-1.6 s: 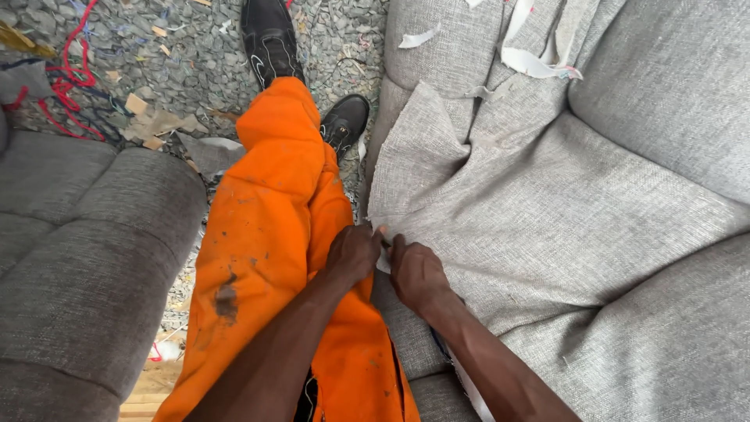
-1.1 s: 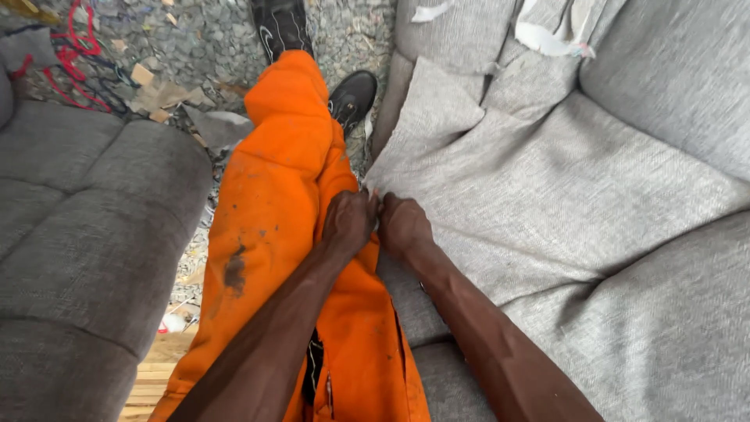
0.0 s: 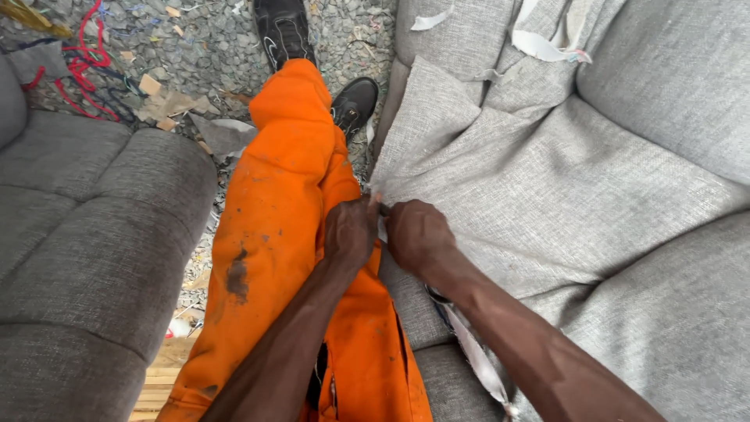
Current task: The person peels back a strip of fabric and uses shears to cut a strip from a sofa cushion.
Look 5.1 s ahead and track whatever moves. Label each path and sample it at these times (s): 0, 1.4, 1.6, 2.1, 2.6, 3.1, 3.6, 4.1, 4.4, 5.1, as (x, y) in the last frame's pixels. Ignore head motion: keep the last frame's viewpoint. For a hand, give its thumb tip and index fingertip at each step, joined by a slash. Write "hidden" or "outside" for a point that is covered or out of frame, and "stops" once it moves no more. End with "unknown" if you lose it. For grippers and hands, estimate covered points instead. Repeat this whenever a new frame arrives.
black-handled metal shears: (434, 291) outside outside outside outside outside outside (468, 192) (455, 195) (452, 218)
large grey upholstery fabric sheet: (527, 193) (501, 198) (509, 193) (518, 210) (528, 202) (533, 202) (506, 194) (538, 183) (532, 186) (543, 192)
grey and white fabric strip: (534, 46) (534, 46) outside (524, 74) (465, 124) (459, 125) (439, 135) (437, 131) (433, 132) (443, 133)
left hand: (378, 196)/(365, 225) (391, 163)/(372, 165) (406, 167)/(401, 167) (404, 175)/(397, 170) (396, 178)/(372, 167) (396, 184)/(365, 175) (393, 184)/(361, 176) (389, 186)/(361, 177) (386, 185)/(362, 177) (374, 201)/(383, 195)
right hand: (392, 224)/(407, 234) outside outside (450, 106)/(446, 106) (407, 182)/(408, 172) (458, 143)/(440, 155) outside (443, 195)/(427, 182) (440, 198)/(436, 182) (418, 212)/(399, 199)

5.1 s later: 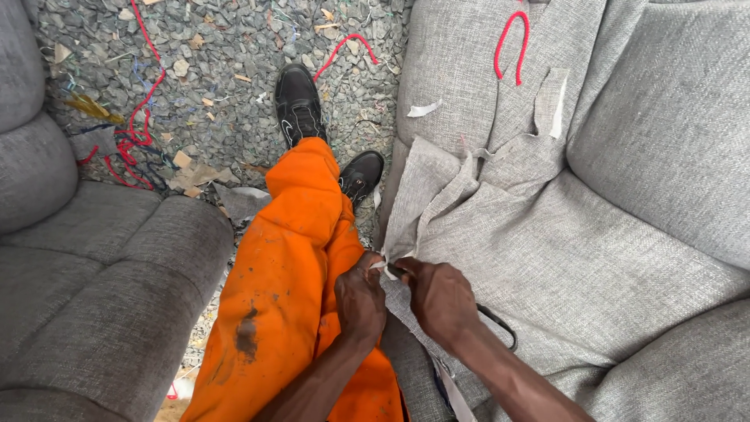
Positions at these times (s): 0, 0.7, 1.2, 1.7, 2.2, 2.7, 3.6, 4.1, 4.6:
black-handled metal shears: (439, 293) (427, 301) (446, 294) (529, 74) (493, 100) stops
large grey upholstery fabric sheet: (539, 264) (530, 258) (530, 258) (494, 259) (525, 255) (522, 246) (514, 252) (518, 253) (521, 256)
grey and white fabric strip: (438, 204) (441, 213) (428, 211) (353, 242) (372, 240) (327, 152) (362, 230) (371, 245) (378, 236)
left hand: (373, 267)/(382, 262) (375, 256)/(379, 252) (369, 254)/(370, 250) (320, 232)/(320, 228) (353, 240)/(339, 237) (368, 234)/(358, 224) (349, 229)/(364, 211) (375, 258)/(371, 232) (376, 248)/(375, 243)
right hand: (416, 280)/(398, 266) (420, 298)/(417, 279) (449, 296)/(446, 275) (525, 118)/(525, 90) (395, 201)/(403, 227) (338, 175)/(341, 194) (366, 230)/(358, 228) (366, 231)/(365, 226) (381, 246)/(383, 226)

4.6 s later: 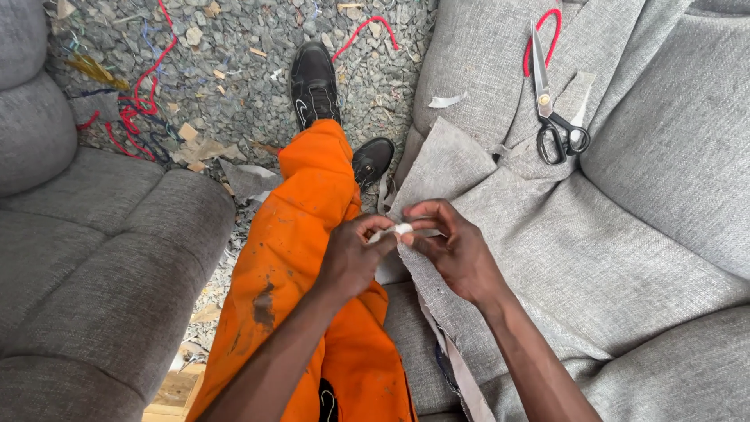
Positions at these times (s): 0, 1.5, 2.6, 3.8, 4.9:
large grey upholstery fabric sheet: (545, 258) (532, 254) (529, 284) (572, 287) (565, 283)
grey and white fabric strip: (402, 229) (384, 250) (390, 216) stops
grey and white fabric strip: (577, 100) (577, 100) (577, 100) (470, 241) (470, 388)
left hand: (398, 240)/(396, 235) (374, 172)/(372, 176) (439, 289)/(424, 284) (449, 294)/(435, 289) (440, 286)/(417, 274)
right hand: (406, 239)/(409, 219) (390, 270)/(397, 309) (489, 186)/(486, 179) (470, 293)/(459, 284) (407, 409)/(423, 374)

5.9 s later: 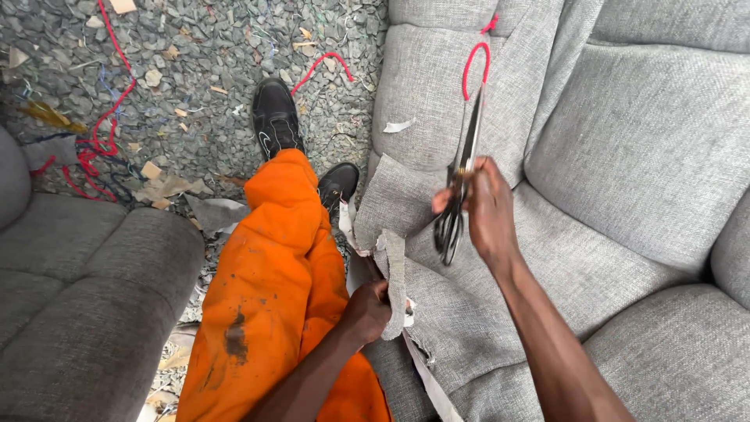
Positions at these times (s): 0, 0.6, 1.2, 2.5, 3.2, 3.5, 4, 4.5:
black-handled metal shears: (462, 178) (438, 339) (431, 335) (520, 243) (460, 144) stops
large grey upholstery fabric sheet: (480, 275) (504, 272) (503, 272) (487, 279) (502, 268) (497, 264) (493, 273) (498, 277)
grey and white fabric strip: (395, 281) (390, 282) (388, 282) (392, 254) (398, 251) (403, 241) (421, 281) (423, 277)
left hand: (409, 307)/(411, 296) (399, 306)/(403, 293) (375, 307)/(386, 305) (378, 299)/(378, 308) (386, 308)/(376, 315) (388, 295)/(415, 288) (368, 333)/(415, 322) (378, 328)/(432, 316)
right hand: (480, 173)/(458, 178) (440, 351)/(430, 327) (429, 337)/(420, 319) (510, 253)/(517, 239) (382, 320)/(374, 300) (405, 317)/(400, 296) (383, 367)/(377, 353) (375, 396)/(363, 380)

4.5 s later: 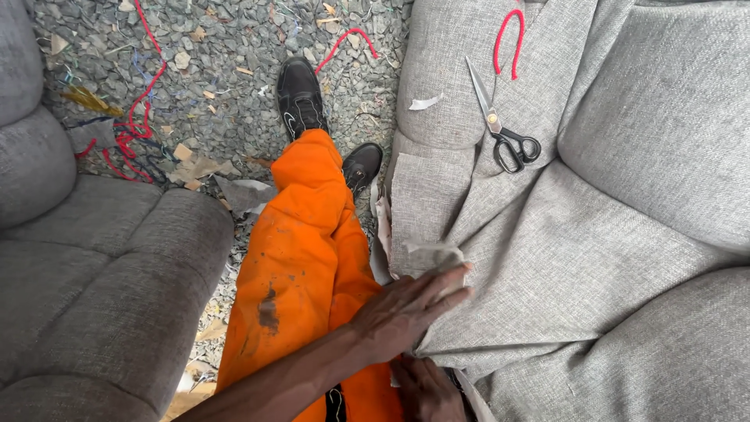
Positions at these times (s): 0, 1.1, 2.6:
grey and white fabric strip: (451, 258) (420, 319) (415, 313)
left hand: (407, 307)/(462, 296) (424, 303)/(416, 315) (432, 318)/(433, 329)
right hand: (405, 372)/(393, 357) (425, 295)/(416, 291) (437, 325)/(432, 309)

